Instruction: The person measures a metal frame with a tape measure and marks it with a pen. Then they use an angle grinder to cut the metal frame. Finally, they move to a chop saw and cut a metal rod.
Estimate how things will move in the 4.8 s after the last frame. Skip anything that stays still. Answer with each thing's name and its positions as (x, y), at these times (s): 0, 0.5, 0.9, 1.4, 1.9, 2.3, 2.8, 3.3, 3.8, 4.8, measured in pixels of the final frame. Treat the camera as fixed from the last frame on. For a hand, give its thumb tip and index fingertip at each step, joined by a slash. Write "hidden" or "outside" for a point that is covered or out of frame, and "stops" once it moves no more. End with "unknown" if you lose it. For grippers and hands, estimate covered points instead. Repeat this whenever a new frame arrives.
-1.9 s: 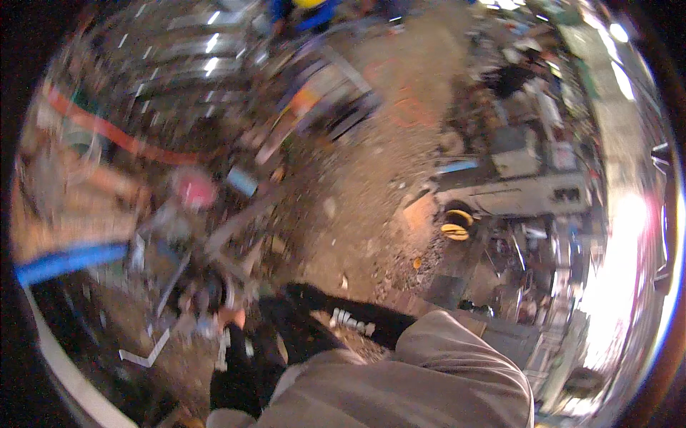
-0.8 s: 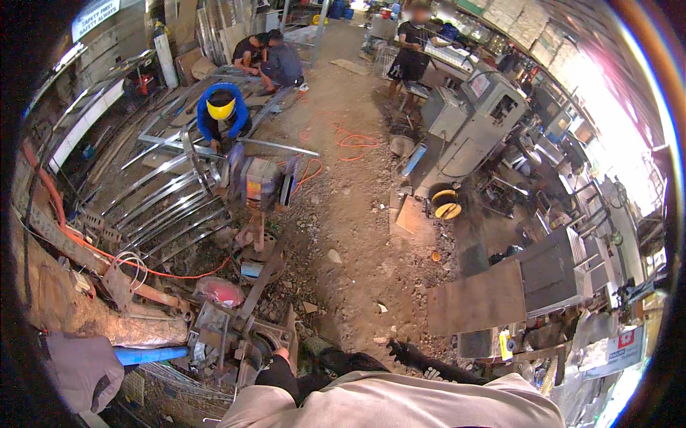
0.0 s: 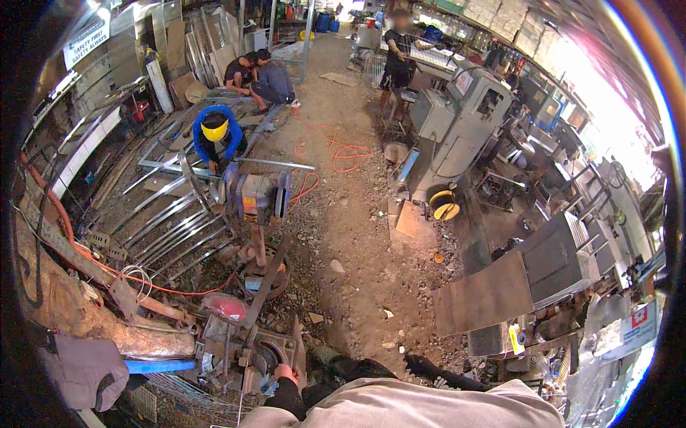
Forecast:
small thin metal rod: hidden hidden hidden hidden hidden hidden (342, 307) (346, 307) (341, 309) (275, 419)
left hand: (291, 364)/(288, 364) (285, 363)/(285, 362) (302, 372)/(295, 373) (289, 363)/(287, 369) (278, 368)/(283, 374) (286, 373)/(289, 378) (287, 371)/(278, 373) (288, 374)/(280, 377) (286, 381)/(283, 385) outside
right hand: (407, 357)/(403, 360) (409, 356)/(406, 360) (407, 356)/(403, 359) (401, 350)/(398, 357) (405, 347)/(404, 354) (394, 327)/(395, 336) (366, 311)/(367, 318) (370, 305)/(373, 313) (366, 322)/(360, 321) (306, 380)/(310, 382)

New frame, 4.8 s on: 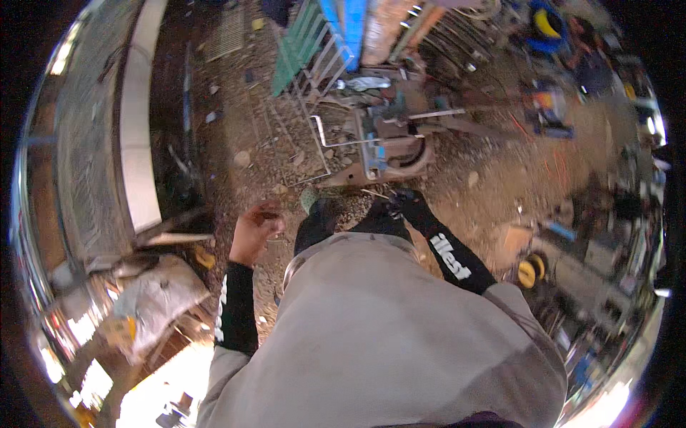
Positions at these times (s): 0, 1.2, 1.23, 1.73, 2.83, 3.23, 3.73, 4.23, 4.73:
long flat steel bender lever: (472, 128) (472, 128) (472, 128) (472, 128) (472, 128) (472, 128) (472, 128) (462, 136) (458, 132)
small thin metal rod: (377, 195) (405, 170) (405, 171) (406, 178) (378, 165) stops
left hand: (279, 215)/(276, 212) (282, 299)/(279, 291) (282, 302)/(279, 295) (260, 279)/(258, 272) (213, 274)/(212, 272) (225, 261)/(224, 260) (270, 247)/(257, 230) (314, 183)/(308, 177) (393, 73)/(382, 73)
right hand: (396, 198)/(392, 202) (382, 183)/(384, 179) (380, 186)/(382, 181) (381, 196)/(382, 192) (377, 172)/(383, 173) (419, 187)/(426, 185) (501, 142)/(505, 125) (485, 150)/(487, 141) (487, 142)/(490, 135)

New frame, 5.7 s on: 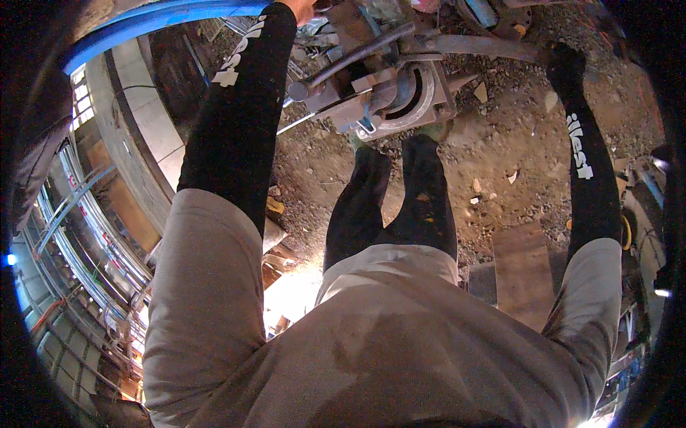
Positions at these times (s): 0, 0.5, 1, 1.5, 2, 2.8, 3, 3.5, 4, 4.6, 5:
long flat steel bender lever: (490, 46) (492, 46) (489, 45) (495, 47) (490, 48) (487, 39) (479, 39) (490, 36) (490, 50) (500, 89) (499, 126)
slightly curved metal tube: (356, 56) (356, 56) (356, 56) (356, 56) (356, 56) (347, 34) (350, 53) (353, 54) (366, 48) stops
left hand: outside outside outside outside/(327, 2) (328, 22)/(308, 18) (309, 9)/(302, 8) (353, 33)/(330, 9) (355, 45)/(319, 47) (342, 37)/(305, 41) (355, 23)/(312, 17) (372, 25)/(341, 16)
right hand: (554, 58)/(552, 45) (553, 59)/(550, 41) (552, 58)/(551, 43) (544, 57)/(551, 45) (541, 55)/(552, 49) (533, 59)/(547, 36) (531, 58)/(546, 37) (549, 45)/(552, 33) (550, 50)/(553, 46) (558, 104)/(561, 104) (542, 155)/(544, 156)

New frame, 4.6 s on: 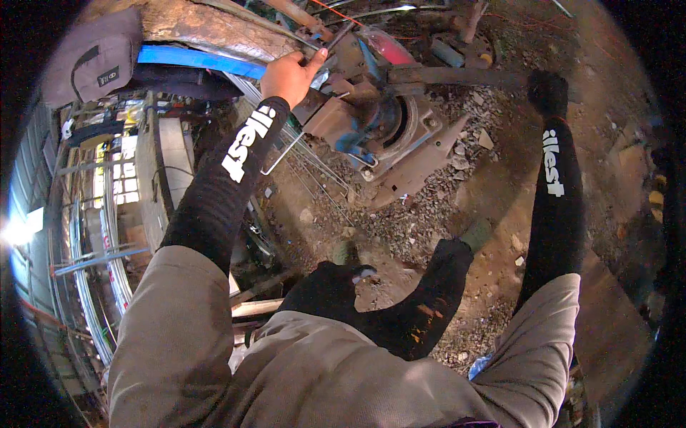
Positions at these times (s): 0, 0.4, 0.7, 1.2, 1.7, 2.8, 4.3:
long flat steel bender lever: (469, 77) (496, 111) (501, 149) (487, 177) (478, 193) (472, 203) (484, 198)
slightly curved metal tube: (327, 49) (335, 47) (348, 45) (364, 42) (366, 47) (357, 66) (358, 62)
left hand: (327, 54)/(302, 66) (338, 50)/(321, 59) (348, 46)/(334, 56) (362, 46)/(353, 57) (359, 49)/(352, 64) (355, 69)/(344, 82) (349, 61)/(338, 79)
right hand: (533, 80)/(536, 80) (550, 137)/(554, 139) (540, 193)/(544, 195) (507, 244)/(510, 246) (483, 268)/(491, 266) (475, 267)/(487, 267) (493, 259)/(500, 255)

